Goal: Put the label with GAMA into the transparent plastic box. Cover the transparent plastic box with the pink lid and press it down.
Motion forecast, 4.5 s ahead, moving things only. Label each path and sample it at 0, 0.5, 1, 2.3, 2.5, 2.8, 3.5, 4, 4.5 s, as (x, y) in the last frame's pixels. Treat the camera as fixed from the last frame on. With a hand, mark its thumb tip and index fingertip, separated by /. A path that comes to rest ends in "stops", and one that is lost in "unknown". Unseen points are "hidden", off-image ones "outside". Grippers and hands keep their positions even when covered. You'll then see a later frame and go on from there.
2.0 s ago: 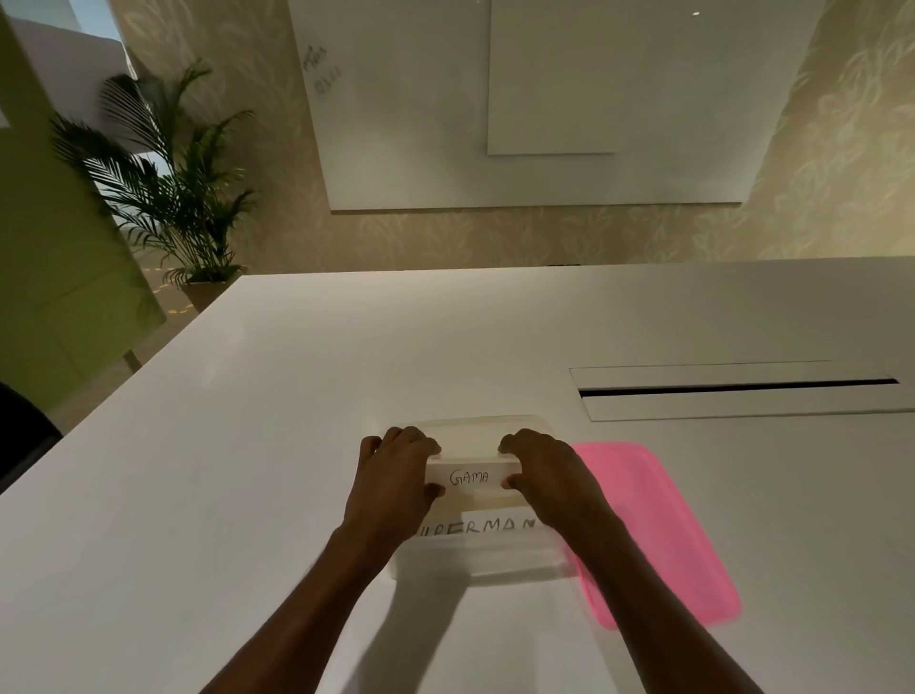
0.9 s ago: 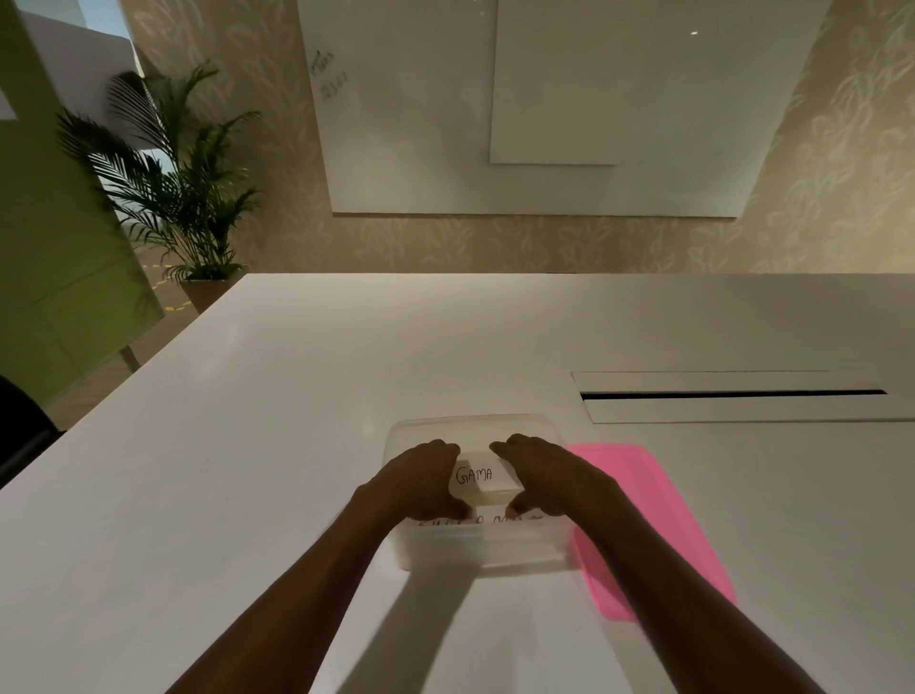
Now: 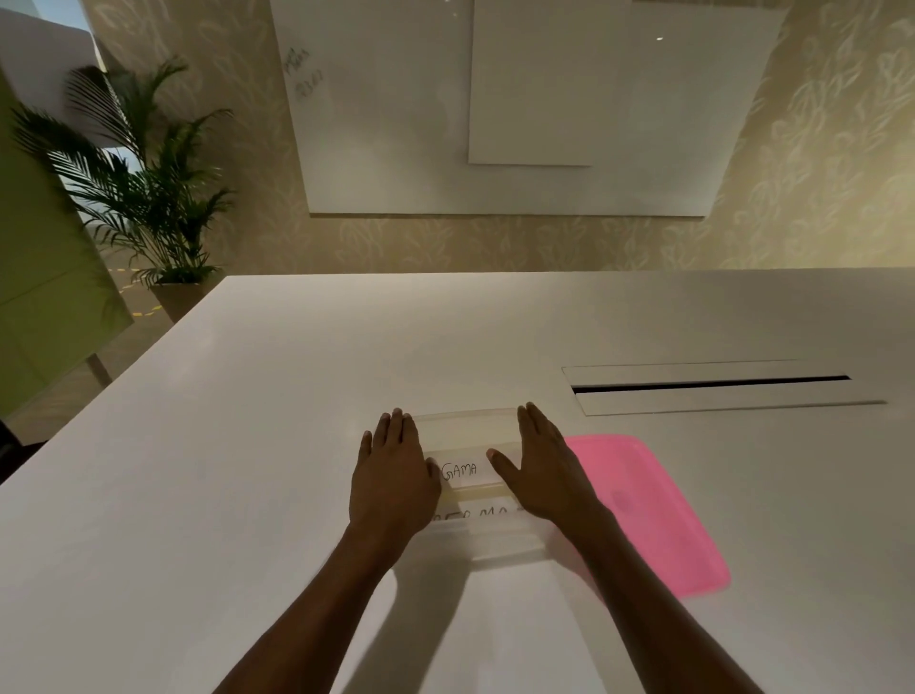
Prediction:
transparent plastic box: (463, 491) (371, 509) (342, 510) (337, 538) stops
pink plastic lid: (636, 511) (636, 511) (636, 511) (624, 520) (620, 522) (612, 509) (535, 390) (374, 436) (372, 466)
left hand: (427, 451)/(402, 408) (330, 468)/(312, 421) (315, 463)/(294, 424) (579, 485)/(552, 494) (583, 484)/(558, 495) (577, 469)/(548, 476) (425, 330)/(456, 368) (278, 398)/(307, 392) (253, 417)/(264, 416)
right hand: (493, 446)/(527, 402) (393, 471)/(446, 415) (372, 466)/(425, 416) (630, 470)/(667, 459) (638, 473)/(670, 477) (651, 463)/(660, 457) (583, 410)/(579, 372) (339, 473)/(357, 441) (408, 418)/(414, 400)

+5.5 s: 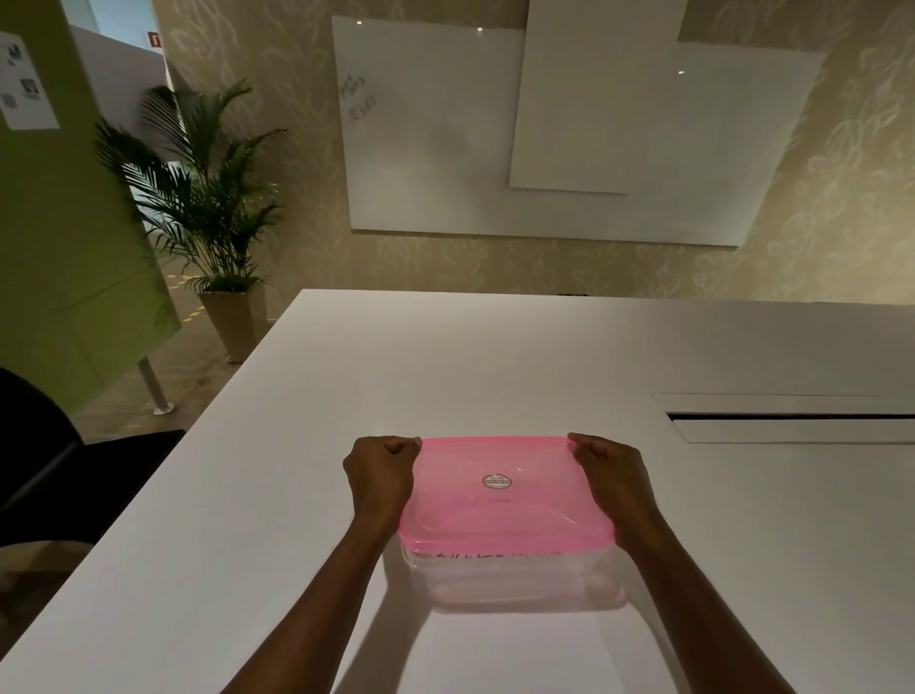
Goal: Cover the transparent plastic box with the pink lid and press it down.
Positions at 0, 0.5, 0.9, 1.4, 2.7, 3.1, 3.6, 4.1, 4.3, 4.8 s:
left hand: (414, 441)/(419, 458) (408, 451)/(406, 481) (405, 449)/(411, 467) (532, 440)/(518, 445) (526, 445)/(518, 452) (514, 453)/(517, 443) (437, 441)/(431, 453) (421, 437)/(414, 455) (431, 430)/(412, 454) (430, 476)/(387, 498)
right hand: (577, 447)/(566, 436) (577, 450)/(565, 435) (577, 450)/(567, 441) (579, 451)/(573, 453) (581, 482)/(585, 462) (537, 467)/(527, 432) (533, 468)/(530, 448) stops

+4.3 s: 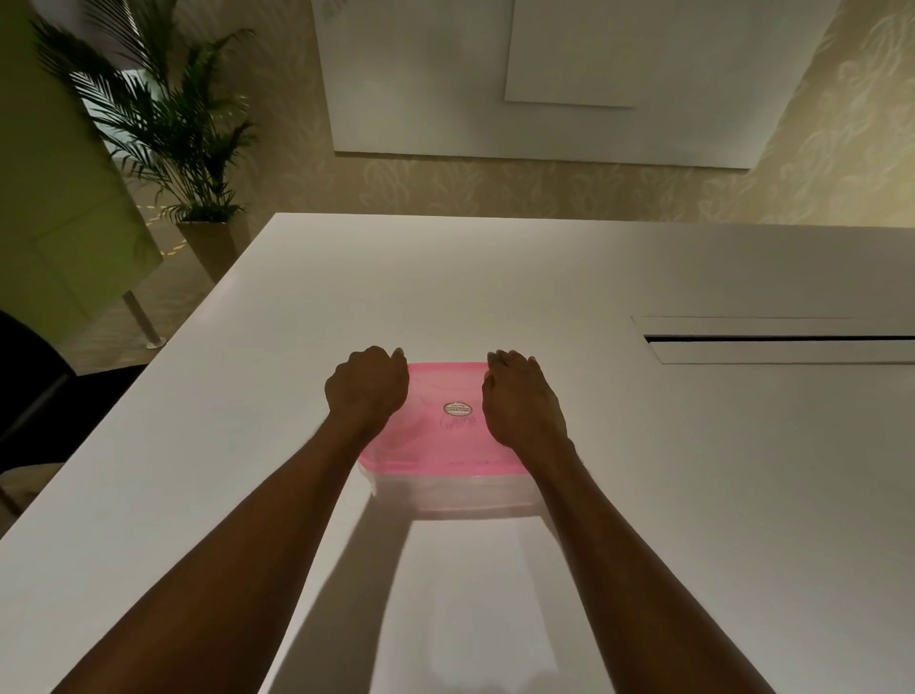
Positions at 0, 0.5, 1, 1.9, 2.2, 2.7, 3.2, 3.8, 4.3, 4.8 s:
left hand: (395, 349)/(379, 372) (390, 391)/(351, 414) (382, 391)/(362, 439) (382, 392)/(356, 442) (382, 391)/(356, 441) (374, 392)/(366, 444) (382, 388)/(364, 392) (395, 364)/(376, 373) (379, 356)/(359, 386) (377, 389)/(363, 416)
right hand: (494, 384)/(494, 368) (498, 384)/(498, 370) (497, 380)/(497, 361) (498, 383)/(496, 365) (496, 376)/(497, 355) (494, 378)/(494, 360) (503, 358)/(512, 359) (520, 338)/(533, 359) (542, 351)/(557, 377) (568, 395)/(562, 421)

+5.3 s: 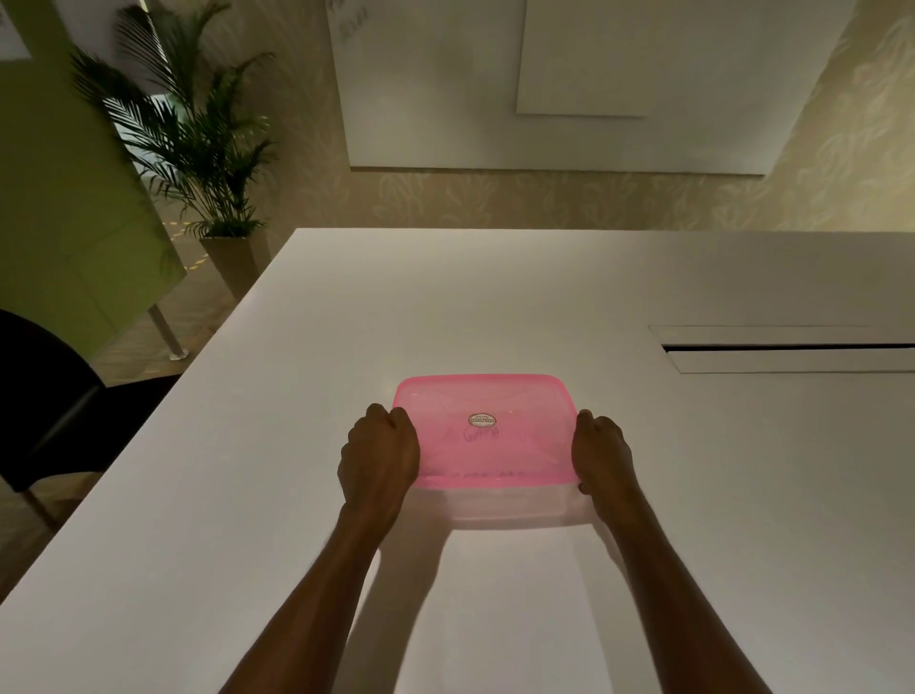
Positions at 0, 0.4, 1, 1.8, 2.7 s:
transparent plastic box: (489, 502) (486, 505) (486, 466) (480, 398) (474, 402)
pink plastic lid: (485, 431) (483, 431) (483, 401) (477, 348) (478, 348)
left hand: (387, 420)/(392, 436) (452, 437)/(445, 390) (467, 414)/(466, 393) (460, 360)/(448, 357) (452, 400)/(442, 366)
right hand: (582, 413)/(579, 433) (514, 430)/(527, 390) (496, 423)/(496, 393) (495, 359)/(504, 357) (491, 388)/(507, 347)

